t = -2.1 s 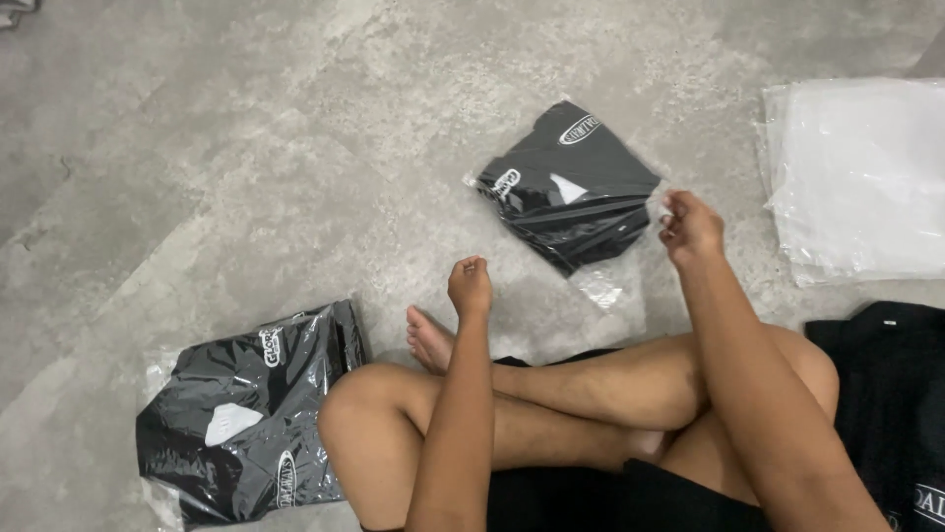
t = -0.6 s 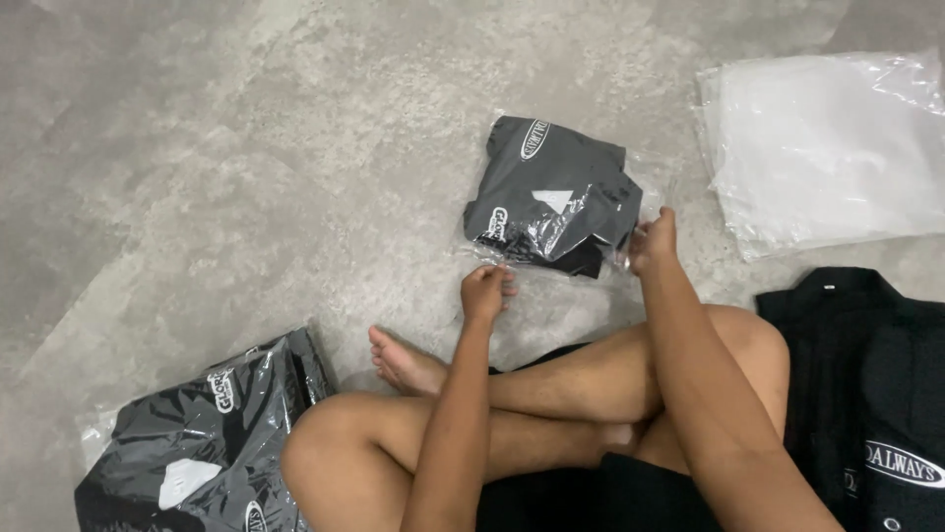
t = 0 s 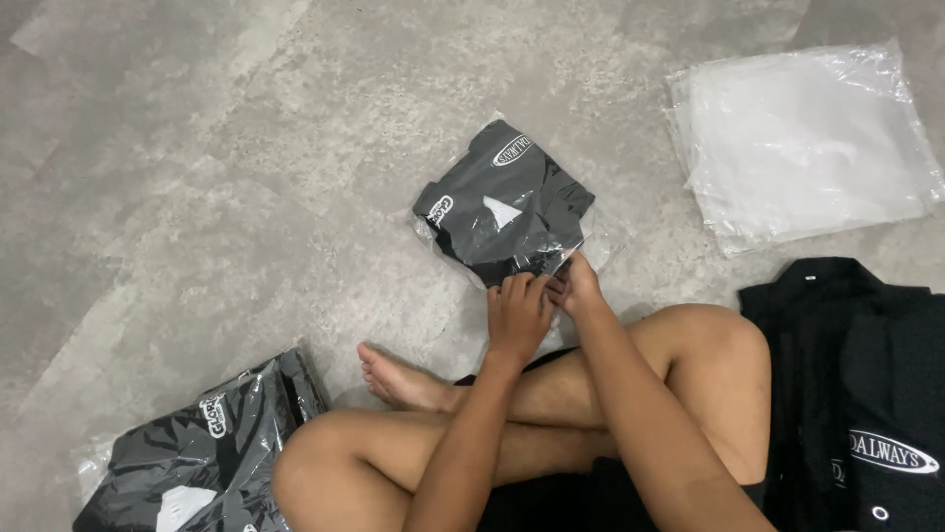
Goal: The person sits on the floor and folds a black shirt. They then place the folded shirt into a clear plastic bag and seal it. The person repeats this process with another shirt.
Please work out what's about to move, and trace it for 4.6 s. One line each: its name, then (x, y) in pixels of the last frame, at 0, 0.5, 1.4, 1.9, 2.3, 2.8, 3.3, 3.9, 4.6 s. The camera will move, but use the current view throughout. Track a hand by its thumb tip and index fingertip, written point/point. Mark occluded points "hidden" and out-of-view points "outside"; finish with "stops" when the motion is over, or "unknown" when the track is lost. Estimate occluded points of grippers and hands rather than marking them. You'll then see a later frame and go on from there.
folded black shirt with white logos: (503, 207) (488, 191) stops
clear plastic bag: (511, 214) (497, 201) (503, 207) (501, 207) (503, 207) (503, 207) (504, 205) (505, 208) (492, 209)
left hand: (544, 297)/(544, 279) (520, 291)/(499, 260) (498, 303)/(499, 270) (492, 311)/(481, 266) (494, 312)/(480, 265) (495, 313)/(480, 266) (494, 312)/(476, 266) (500, 313)/(468, 266) (430, 259)/(425, 257)
right hand: (563, 246)/(553, 257) (534, 249)/(526, 251) (593, 243)/(590, 245) (592, 263)/(612, 257) (581, 250)/(589, 252) (594, 252)/(594, 252) (606, 237)/(605, 238) (605, 248)/(617, 248) (518, 216)/(530, 232)

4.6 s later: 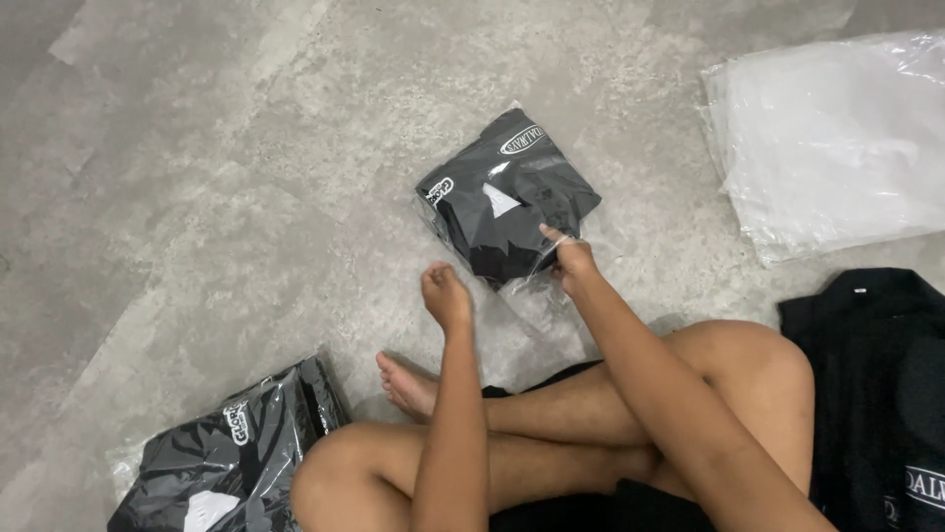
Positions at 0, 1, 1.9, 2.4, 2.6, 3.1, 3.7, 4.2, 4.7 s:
folded black shirt with white logos: (506, 198) (491, 270) (597, 217) (593, 214) (616, 231) (652, 265) stops
clear plastic bag: (508, 216) (502, 270) (413, 258) (419, 252) (435, 261) (454, 269) (406, 201) (434, 202) (451, 260)
left hand: (444, 268)/(439, 265) (417, 205)/(417, 205) (287, 274)/(247, 275) (398, 252)/(367, 229) (362, 252)/(351, 224) (365, 234)/(364, 223) (292, 206)/(286, 199) (279, 274)/(279, 266) (390, 277)/(377, 292)
right hand: (534, 224)/(547, 239) (531, 262)/(542, 246) (635, 224)/(666, 223) (545, 264)/(563, 204) (588, 283)/(588, 226) (563, 242)/(558, 214) (509, 137)/(511, 127) (539, 220)/(530, 221) (504, 330)/(495, 328)

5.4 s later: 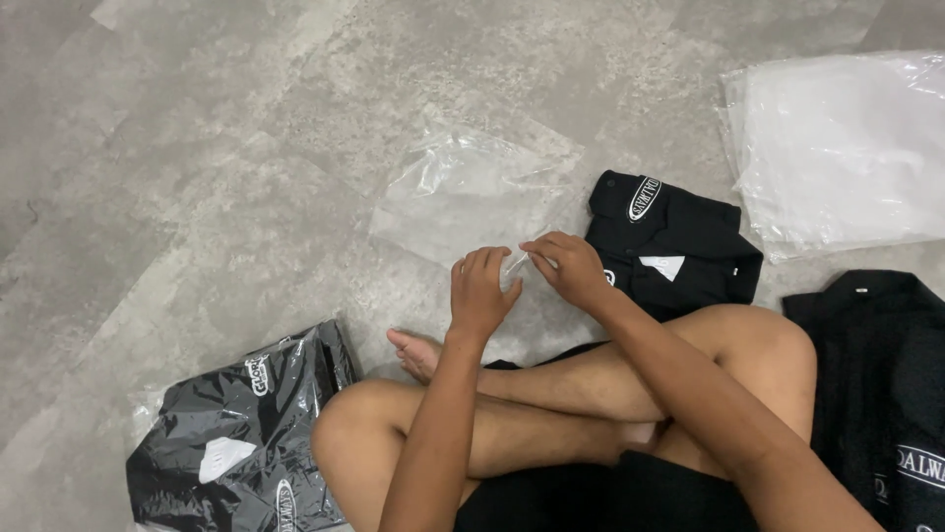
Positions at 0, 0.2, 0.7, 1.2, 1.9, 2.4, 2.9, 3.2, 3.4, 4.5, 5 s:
left hand: (516, 282)/(507, 253) (509, 291)/(508, 246) (520, 289)/(512, 250) (511, 296)/(508, 249) (517, 300)/(510, 241) (535, 286)/(526, 257) (486, 276)/(481, 250) stops
right hand: (532, 253)/(523, 252) (530, 252)/(520, 247) (522, 278)/(515, 264) (520, 282)/(508, 279) (518, 273)/(518, 281) (531, 258)/(528, 263) (539, 282)/(538, 279) (539, 300)/(541, 290) (537, 294)/(536, 292) (526, 275)/(525, 274) (528, 277)/(532, 279)

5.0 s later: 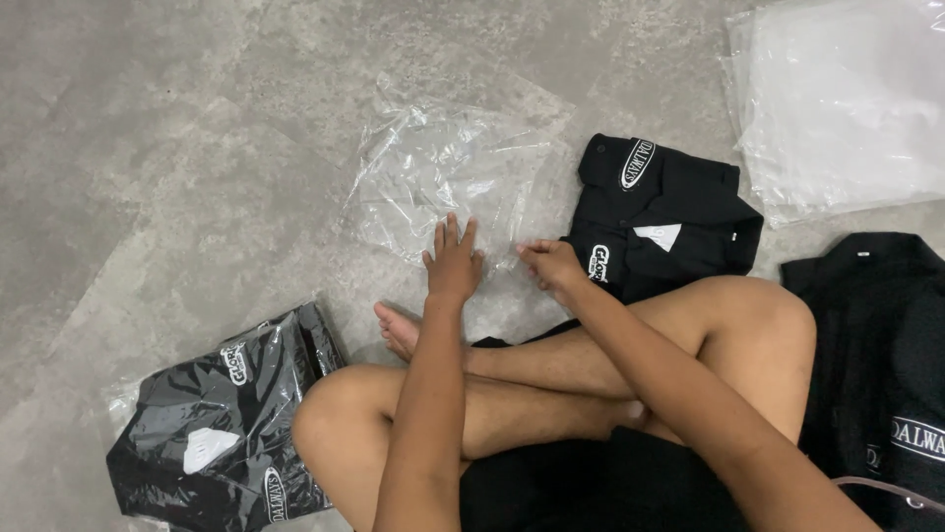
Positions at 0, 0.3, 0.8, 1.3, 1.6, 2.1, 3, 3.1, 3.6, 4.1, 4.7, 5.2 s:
folded black shirt with white logos: (661, 225) (661, 225) (661, 225) (660, 227) (653, 231) (653, 244) (626, 248) (634, 242) (651, 223) (644, 228) (606, 236) (590, 218)
clear plastic bag: (458, 182) (456, 183) (462, 185) (462, 185) (462, 185) (462, 185) (462, 185) (462, 185) (462, 185) (456, 181) (469, 197) (493, 179)
left hand: (478, 251)/(472, 220) (479, 252)/(471, 221) (482, 249)/(472, 221) (485, 249)/(479, 217) (587, 276)/(569, 261) (601, 286)/(565, 273) (570, 260)/(568, 264) (575, 253)/(573, 258) (552, 263)/(525, 232) (520, 250)/(519, 250) (533, 239)/(531, 234) (561, 252)/(561, 249)
right hand: (516, 250)/(520, 251) (517, 254)/(522, 252) (526, 258)/(528, 247) (621, 181)/(647, 135) (634, 199)/(661, 151) (644, 208)/(643, 175) (594, 331)/(576, 247) (593, 301)/(591, 238) (621, 234)/(623, 207) (616, 238)/(613, 214) (591, 251)/(581, 231) (558, 218)/(565, 196)

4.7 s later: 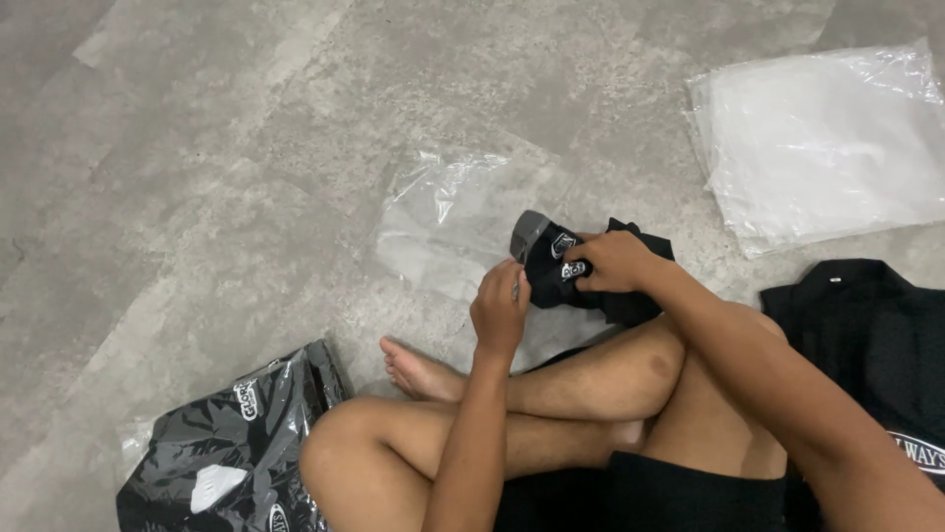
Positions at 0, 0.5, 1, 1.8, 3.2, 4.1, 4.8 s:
folded black shirt with white logos: (591, 269) (575, 253) (550, 263) (508, 263) (476, 241) (489, 234) (464, 242)
clear plastic bag: (462, 236) (482, 219) (477, 241) (468, 218) (457, 199) (479, 206) (457, 227)
left hand: (522, 272)/(520, 268) (548, 283)/(547, 280) (544, 290)/(537, 287) (468, 279)/(445, 285) (430, 261)/(417, 243) (451, 272)/(425, 280) (538, 247)/(536, 239)
right hand: (577, 283)/(568, 266) (545, 254)/(551, 235) (543, 252)/(546, 206) (544, 276)/(581, 258) (499, 266)/(504, 265) (511, 254)/(515, 244) (511, 252)/(514, 249)

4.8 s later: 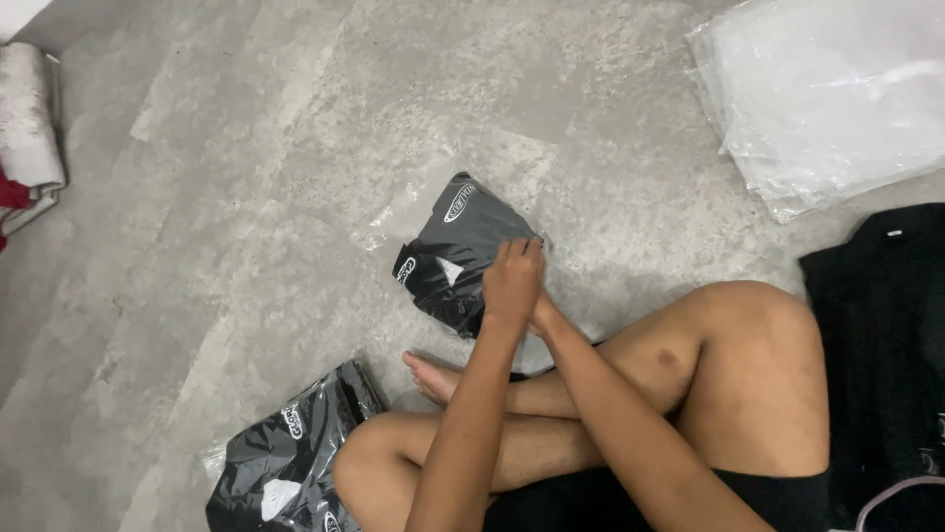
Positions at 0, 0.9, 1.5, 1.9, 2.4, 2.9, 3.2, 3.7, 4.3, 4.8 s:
folded black shirt with white logos: (465, 257) (495, 222) (482, 218) (472, 210) (473, 213) (474, 213) (479, 209) (479, 221) (513, 281) (520, 275)
clear plastic bag: (455, 244) (491, 218) (479, 217) (475, 214) (474, 218) (483, 224) (489, 222) (487, 236) (506, 273) (513, 260)
left hand: (538, 253)/(536, 244) (468, 307)/(478, 309) (554, 267)/(535, 230) (544, 256)/(544, 251) (549, 264)/(548, 265) (451, 295)/(458, 305) (462, 301)/(453, 299) (452, 281)/(448, 290) (371, 255)/(417, 271) (400, 211)/(387, 205)
right hand: (516, 258)/(521, 254) (518, 242)/(514, 238) (508, 263)/(499, 253) (517, 235)/(499, 248) (520, 222)/(508, 261) (622, 252)/(617, 256) (545, 224)/(562, 196) (524, 225)/(551, 219) (538, 182)/(529, 198) (532, 133)/(533, 119)

